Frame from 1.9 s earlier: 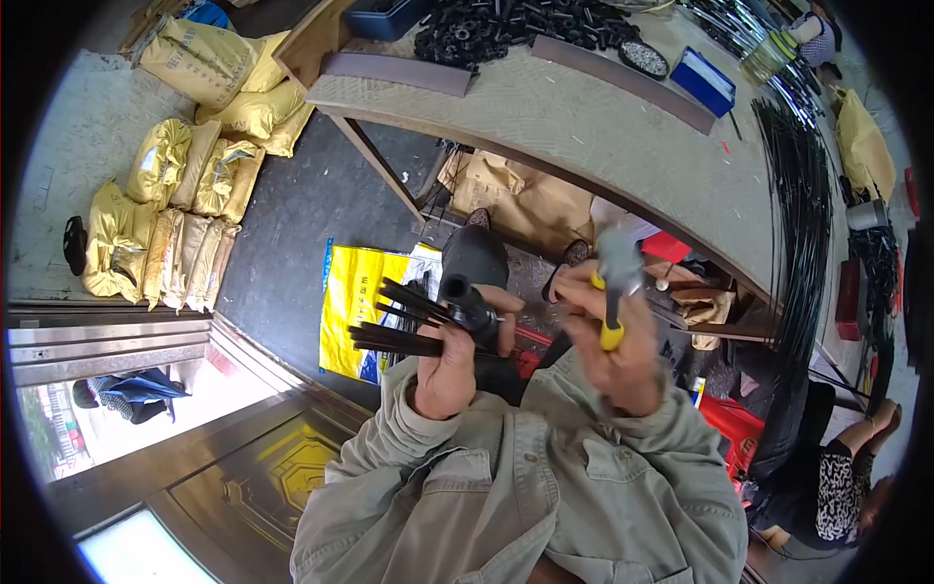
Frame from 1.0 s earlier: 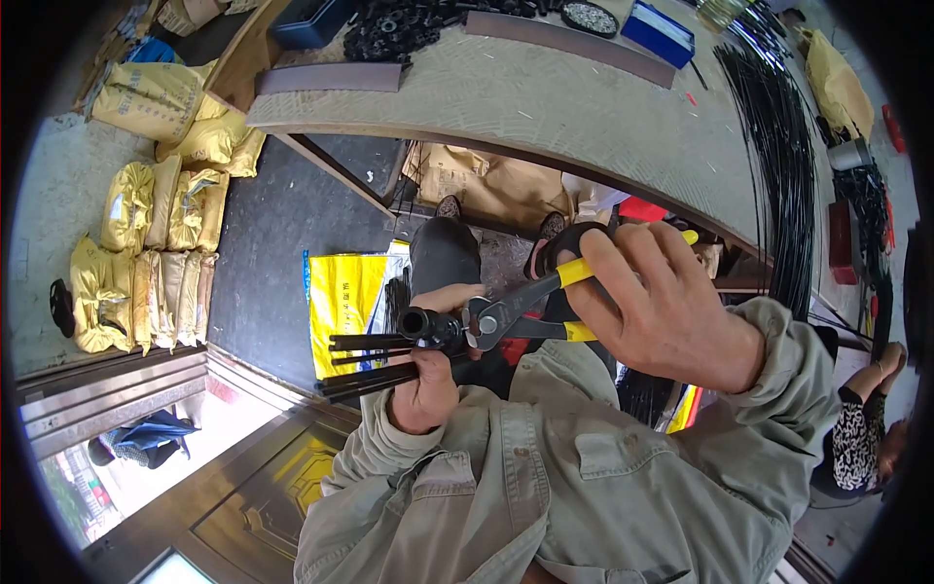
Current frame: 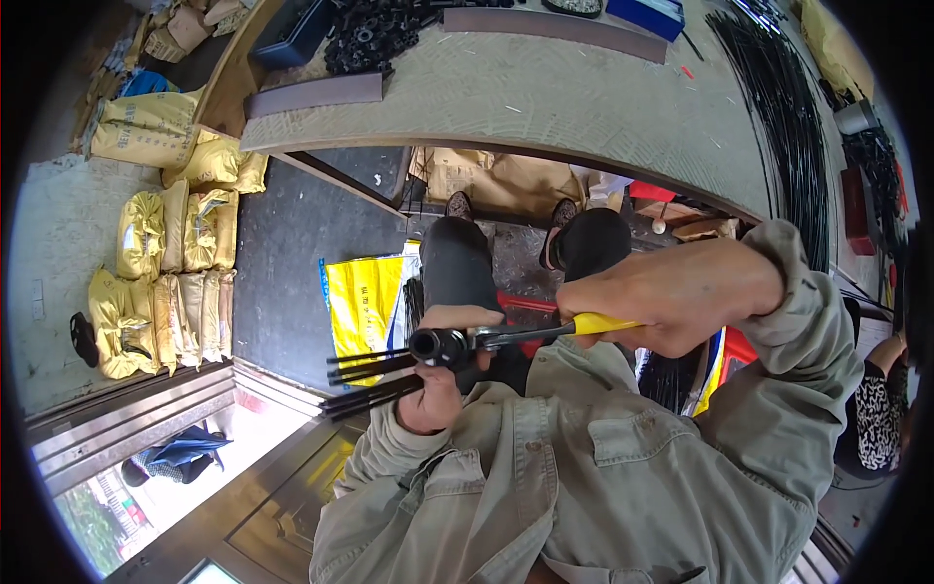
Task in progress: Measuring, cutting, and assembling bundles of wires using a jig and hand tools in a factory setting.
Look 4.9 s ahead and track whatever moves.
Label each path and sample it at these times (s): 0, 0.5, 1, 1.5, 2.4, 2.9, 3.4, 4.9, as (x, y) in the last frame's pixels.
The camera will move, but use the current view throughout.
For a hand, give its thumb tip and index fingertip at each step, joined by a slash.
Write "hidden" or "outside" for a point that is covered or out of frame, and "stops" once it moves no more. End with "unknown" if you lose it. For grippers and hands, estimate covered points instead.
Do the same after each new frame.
yellow-handled end-cutting pliers: (552, 330) (629, 96) stops
black umbrella rib bundle with runner: (406, 365) (363, 303) (662, 214) (534, 278) (437, 275) (429, 268) (514, 222) (516, 218)
black plastic notch cap: hidden hidden hidden hidden hidden hidden (537, 180) (519, 203)
left hand: (415, 368)/(482, 319) (359, 296)/(397, 262) (492, 249)/(518, 245) (529, 288)/(520, 255) (468, 303)/(467, 284) (452, 278)/(462, 265) (546, 236)/(535, 197) (522, 232)/(506, 196)
right hand: (614, 347)/(590, 332) (603, 156)/(604, 132) (621, 218)/(594, 217) (518, 278)/(504, 259) (458, 99)/(454, 98) (434, 40)/(443, 34) (557, 187)/(545, 156) (540, 203)/(553, 157)

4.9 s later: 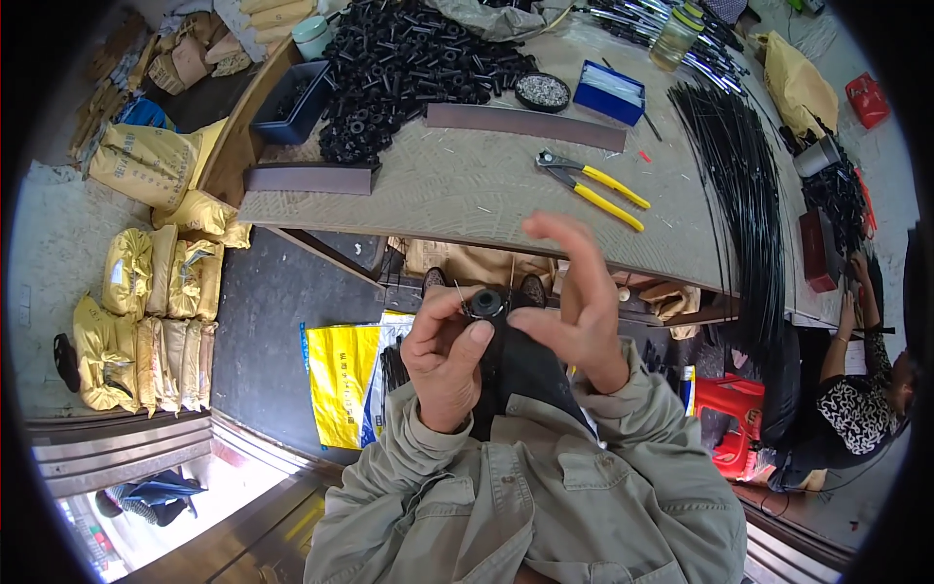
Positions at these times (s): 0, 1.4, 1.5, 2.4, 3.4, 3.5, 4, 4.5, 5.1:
yellow-handled end-cutting pliers: (590, 185) (590, 185) (590, 185) (590, 185) (581, 179) (576, 177) (525, 340) (523, 348) (555, 423)
black umbrella rib bundle with runner: (483, 314) (437, 395) (439, 399) (409, 422) (431, 389) (433, 391) (436, 384) (433, 384) (464, 445)
black plastic notch cap: (486, 302) (436, 389) (438, 393) (404, 419) (427, 382) (428, 384) (435, 378) (430, 378) (458, 444)
left hand: (488, 326)/(475, 296) (427, 403)/(430, 382) (435, 412)/(435, 384) (428, 436)/(414, 397) (416, 412)/(458, 381) (408, 401)/(456, 379) (422, 409)/(465, 374) (422, 409)/(451, 360) (489, 476)/(499, 402)
right hand: (502, 306)/(512, 269) (452, 398)/(464, 374) (451, 405)/(465, 381) (445, 408)/(433, 388) (594, 206)/(613, 193) (593, 196)/(613, 190) (561, 307)/(542, 290) (539, 332)/(536, 317) (603, 445)/(569, 426)

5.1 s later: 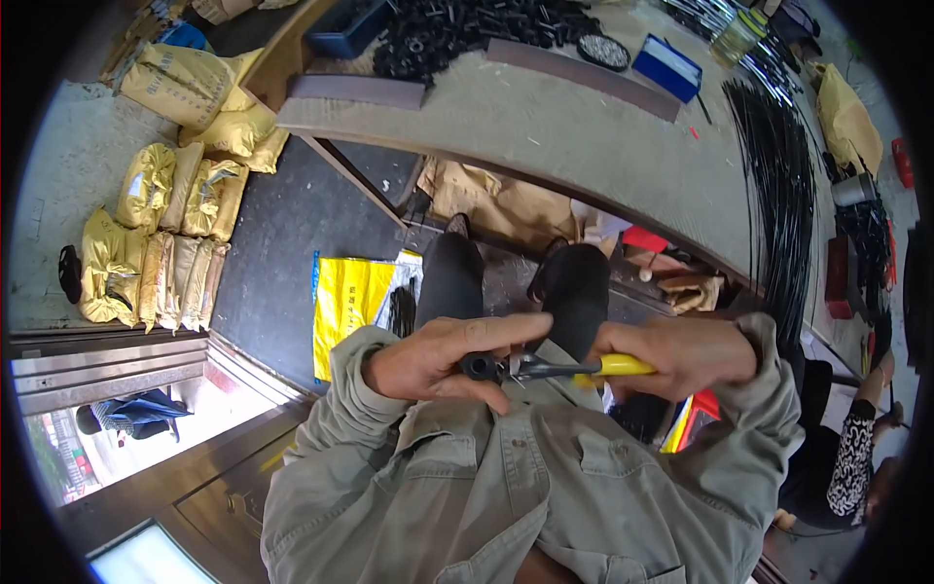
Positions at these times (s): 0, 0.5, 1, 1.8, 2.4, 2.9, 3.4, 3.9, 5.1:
yellow-handled end-cutting pliers: (581, 366) (584, 386) (580, 372) (570, 255) (598, 38) (621, 26) (591, 242) (630, 248) (521, 279)
black umbrella rib bundle with runner: (485, 368) (500, 375) (499, 361) (453, 289) (454, 272) (441, 267) (485, 296) (497, 304) (413, 291)
black plastic notch cap: (479, 365) (494, 374) (495, 358) (451, 283) (453, 267) (440, 262) (484, 290) (497, 298) (411, 285)
left hand: (505, 409)/(532, 326) (503, 438)/(551, 358) (519, 422)/(551, 342) (448, 299)/(482, 249) (442, 274)/(485, 250) (421, 267)/(475, 251) (465, 296)/(509, 278) (485, 313)/(521, 284) (383, 293)/(445, 272)
right hand: (623, 403)/(591, 376) (626, 415)/(589, 363) (626, 415)/(594, 370) (555, 289)/(555, 274) (611, 63)/(617, 56) (606, 60)/(614, 60) (506, 302)/(514, 286) (519, 317)/(523, 292) (545, 291)/(542, 272)

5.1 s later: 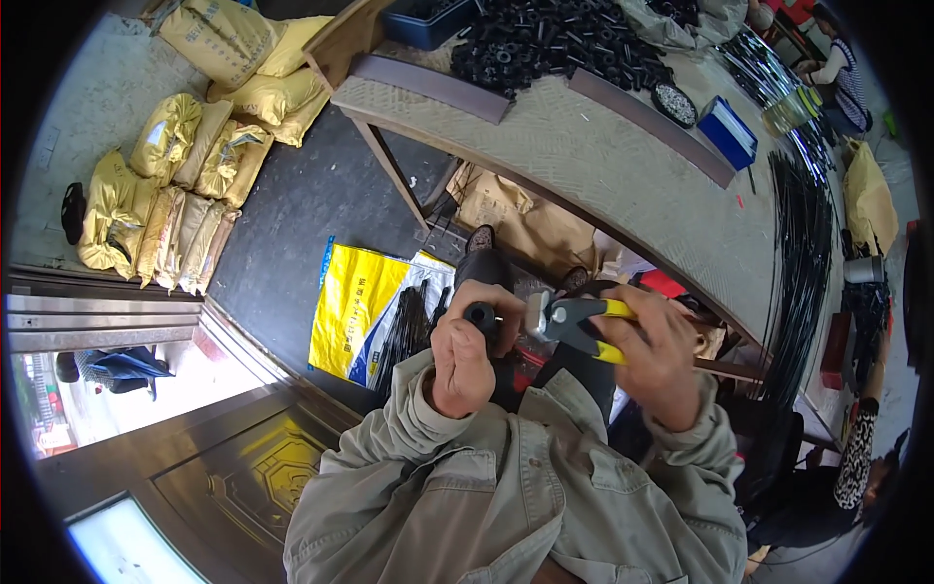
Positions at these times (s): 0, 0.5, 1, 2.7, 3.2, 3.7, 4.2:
yellow-handled end-cutting pliers: (587, 324) (594, 326) (586, 333) (737, 232) stops
black umbrella rib bundle with runner: (480, 321) (507, 333) (508, 334) (421, 327) hidden hidden hidden
black plastic notch cap: (479, 315) (505, 327) (506, 330) hidden hidden hidden hidden
left hand: (456, 323)/(509, 303) (490, 346)/(528, 304) (500, 339)/(531, 289) (422, 278)/(403, 258) (497, 323)/(496, 301) (502, 330)/(502, 317) (505, 332)/(504, 319)
right hand: (602, 336)/(605, 319) (635, 324)/(631, 290) (639, 348)/(630, 320) (776, 285)/(791, 277) (783, 259)/(803, 262) (795, 256)/(798, 258) (768, 238)/(775, 248)

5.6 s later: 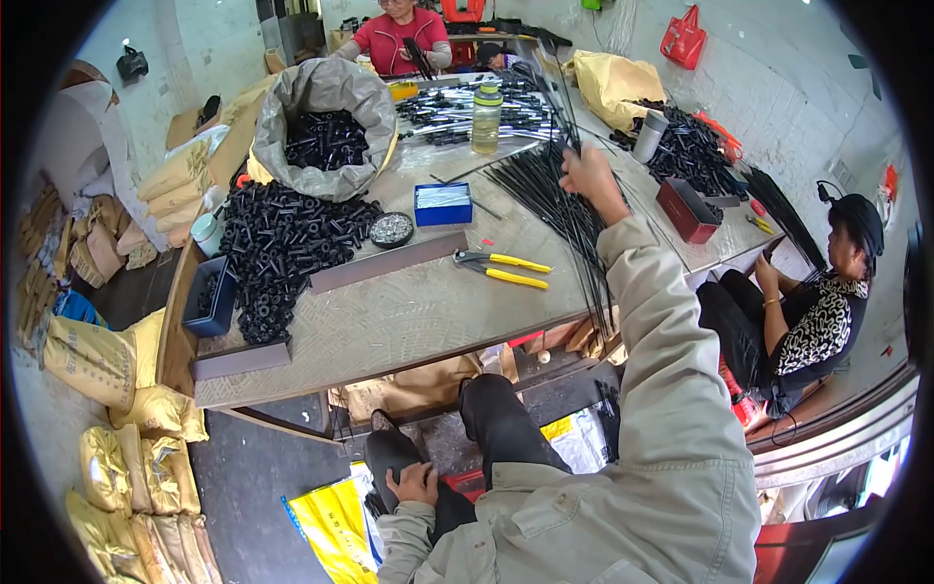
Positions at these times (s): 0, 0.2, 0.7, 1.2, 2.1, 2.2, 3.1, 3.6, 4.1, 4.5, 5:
bundle of loose black umbrella ribs: (575, 175) (577, 103) (511, 86) (372, 199) (381, 304) (385, 307) (360, 357) (377, 348) (380, 333) stops
left hand: (435, 473)/(430, 467) (436, 471)/(431, 465) (437, 454)/(435, 444) (404, 179)/(412, 179) (394, 286)/(412, 254) (397, 297)/(405, 268) (390, 307)/(399, 287) (384, 396)/(369, 327) (406, 374)/(395, 319) (401, 372)/(398, 321) unknown
right hand: (561, 155)/(572, 162) (564, 70)/(577, 79) (509, 128)/(515, 131) (441, 271)/(438, 242) (428, 352)/(414, 362) (429, 361)/(413, 370) (442, 416)/(421, 422) (407, 417)/(397, 415) (436, 294)/(431, 286) (448, 194)/(448, 195) (447, 193)/(445, 190)

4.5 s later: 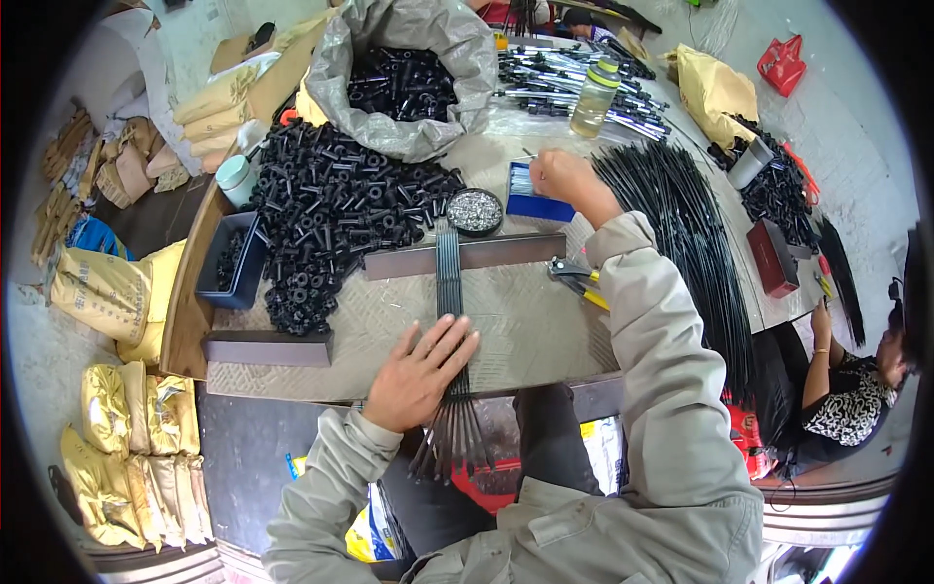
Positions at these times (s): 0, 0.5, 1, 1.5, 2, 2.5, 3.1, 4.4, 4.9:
short silver binding wire: hidden hidden (518, 176) (481, 224) (478, 224) (478, 226) (467, 225) (454, 236) (454, 236)
right hand: (542, 176)/(541, 176) (542, 175)/(541, 172) (521, 174)/(519, 169) (488, 231)/(477, 227) (484, 233)/(471, 227) (482, 230)/(474, 228) (479, 223)/(474, 222) (540, 173)/(541, 175) (531, 167)/(530, 167)

